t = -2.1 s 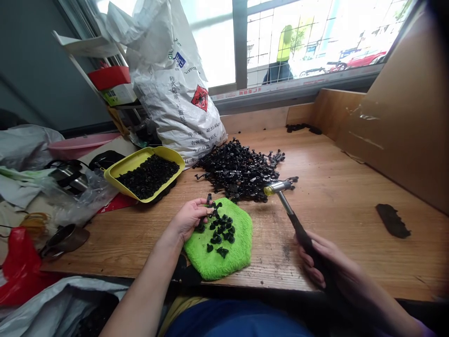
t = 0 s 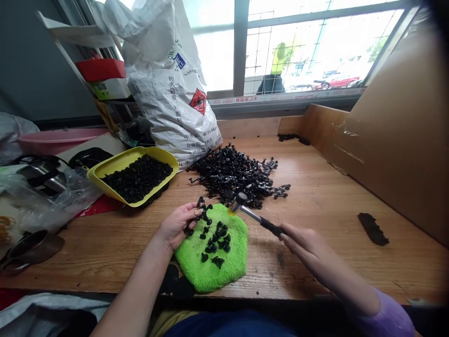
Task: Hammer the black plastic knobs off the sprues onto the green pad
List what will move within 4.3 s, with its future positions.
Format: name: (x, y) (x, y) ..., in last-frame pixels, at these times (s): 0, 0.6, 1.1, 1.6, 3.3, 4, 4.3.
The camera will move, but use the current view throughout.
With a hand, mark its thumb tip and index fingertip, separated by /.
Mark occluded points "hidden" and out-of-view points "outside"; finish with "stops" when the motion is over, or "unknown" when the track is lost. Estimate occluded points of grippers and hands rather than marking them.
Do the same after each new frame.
small hammer with yellow tip: (267, 224) (272, 225) (274, 226) (270, 223) hidden (298, 234) (305, 236)
black plastic sprue: (200, 213) (203, 210) (218, 208) (216, 211) (56, 335) hidden hidden
left hand: (205, 213)/(206, 208) (209, 209)/(210, 205) (221, 214)/(222, 211) (220, 217)/(223, 212) outside unknown

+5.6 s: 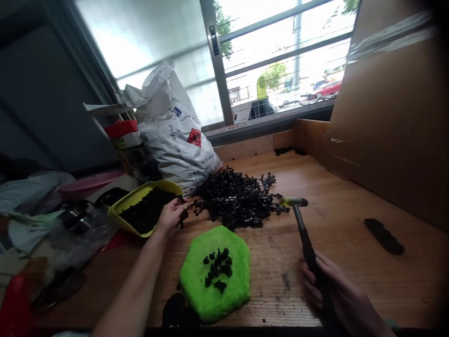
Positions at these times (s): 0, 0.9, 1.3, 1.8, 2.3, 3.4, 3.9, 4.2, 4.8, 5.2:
black plastic sprue: (182, 211) (159, 246) (145, 268) (145, 268) (145, 268) (142, 264) (147, 271) (143, 274) (157, 263) (153, 271)
black plastic sprue: (197, 207) (179, 233) stops
black plastic knob: hidden hidden (212, 256) (200, 261) stops

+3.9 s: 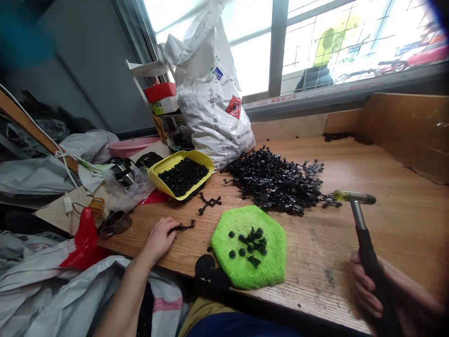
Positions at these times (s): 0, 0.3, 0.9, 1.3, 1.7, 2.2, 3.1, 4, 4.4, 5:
small hammer with yellow tip: (366, 246) (364, 246) (367, 248) (366, 248) (365, 247) (364, 247) (274, 259) (284, 244) (281, 242) (272, 231)
black plastic sprue: (181, 228) (178, 229) (190, 224) (188, 230) (211, 237) (224, 248) (221, 250) (224, 244) (224, 243) (225, 239)
left hand: (176, 229)/(182, 227) (179, 235)/(180, 228) (183, 230)/(184, 223) (183, 225)/(190, 221) (212, 239)/(207, 225) (226, 247)/(223, 236) (225, 246)/(221, 239) (228, 242)/(223, 233) (229, 240)/(225, 231) (229, 238)/(225, 230)
right hand: (370, 257)/(360, 263) (374, 261)/(361, 266) (381, 263)/(364, 263) (381, 268)/(365, 266) (382, 264)/(367, 267) (378, 262)/(366, 266) (302, 275)/(305, 286) (304, 259)/(299, 268) (300, 256)/(296, 265) (292, 245)/(290, 255)

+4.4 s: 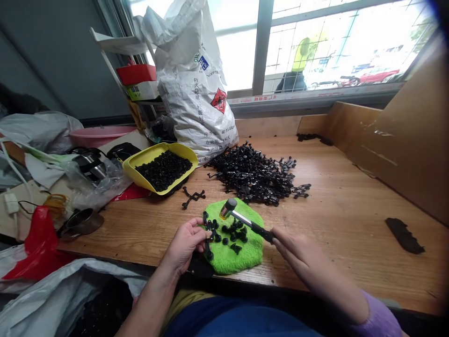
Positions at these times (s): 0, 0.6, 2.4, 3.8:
small hammer with yellow tip: (260, 230) (253, 221) hidden (304, 236)
black plastic sprue: (193, 198) (193, 198) (193, 198) (201, 236)
left hand: (213, 232)/(209, 224) (213, 230)/(209, 223) (137, 274)/(131, 278) (201, 235)/(198, 223)
right hand: (275, 241)/(272, 248) (269, 232)/(267, 240) unknown

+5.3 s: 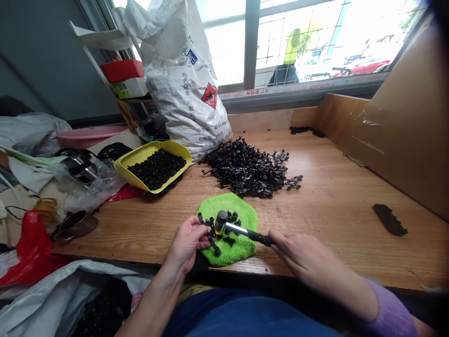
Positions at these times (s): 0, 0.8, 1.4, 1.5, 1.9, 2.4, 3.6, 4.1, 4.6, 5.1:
small hammer with yellow tip: (255, 236) (270, 224) (265, 226) (263, 225) (264, 206) (248, 222) (323, 219) (331, 217) (330, 215) (326, 218)
black plastic sprue: hidden hidden hidden hidden hidden hidden hidden hidden (227, 163) (189, 193)
left hand: (212, 227)/(204, 225) (214, 224)/(210, 217) stops
right hand: (276, 246)/(276, 252) (287, 240)/(280, 243) (283, 240)/(277, 245) (281, 238)/(275, 243) (279, 224)/(278, 231) (269, 230)/(268, 237) (330, 231)/(320, 235) (337, 229)/(326, 231) (339, 229)/(327, 229) (333, 232)/(321, 230)

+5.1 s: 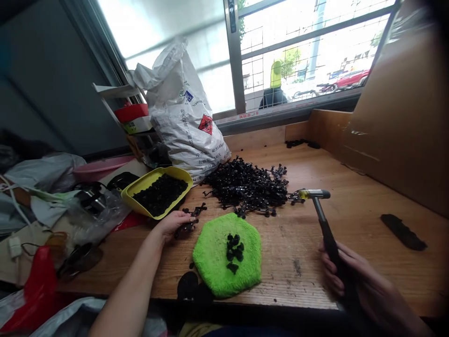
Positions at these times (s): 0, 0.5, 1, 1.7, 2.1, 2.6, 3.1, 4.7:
black plastic sprue: (191, 218) (185, 232) (228, 240) (204, 241) (206, 243) (201, 245) (195, 249) (203, 253)
left hand: (198, 221)/(194, 224) (192, 227)/(192, 231) (230, 241)/(227, 248) (208, 235)/(209, 238) (211, 238)/(212, 242) (204, 238)/(205, 244) (198, 246)/(197, 247) (212, 246)/(207, 246)

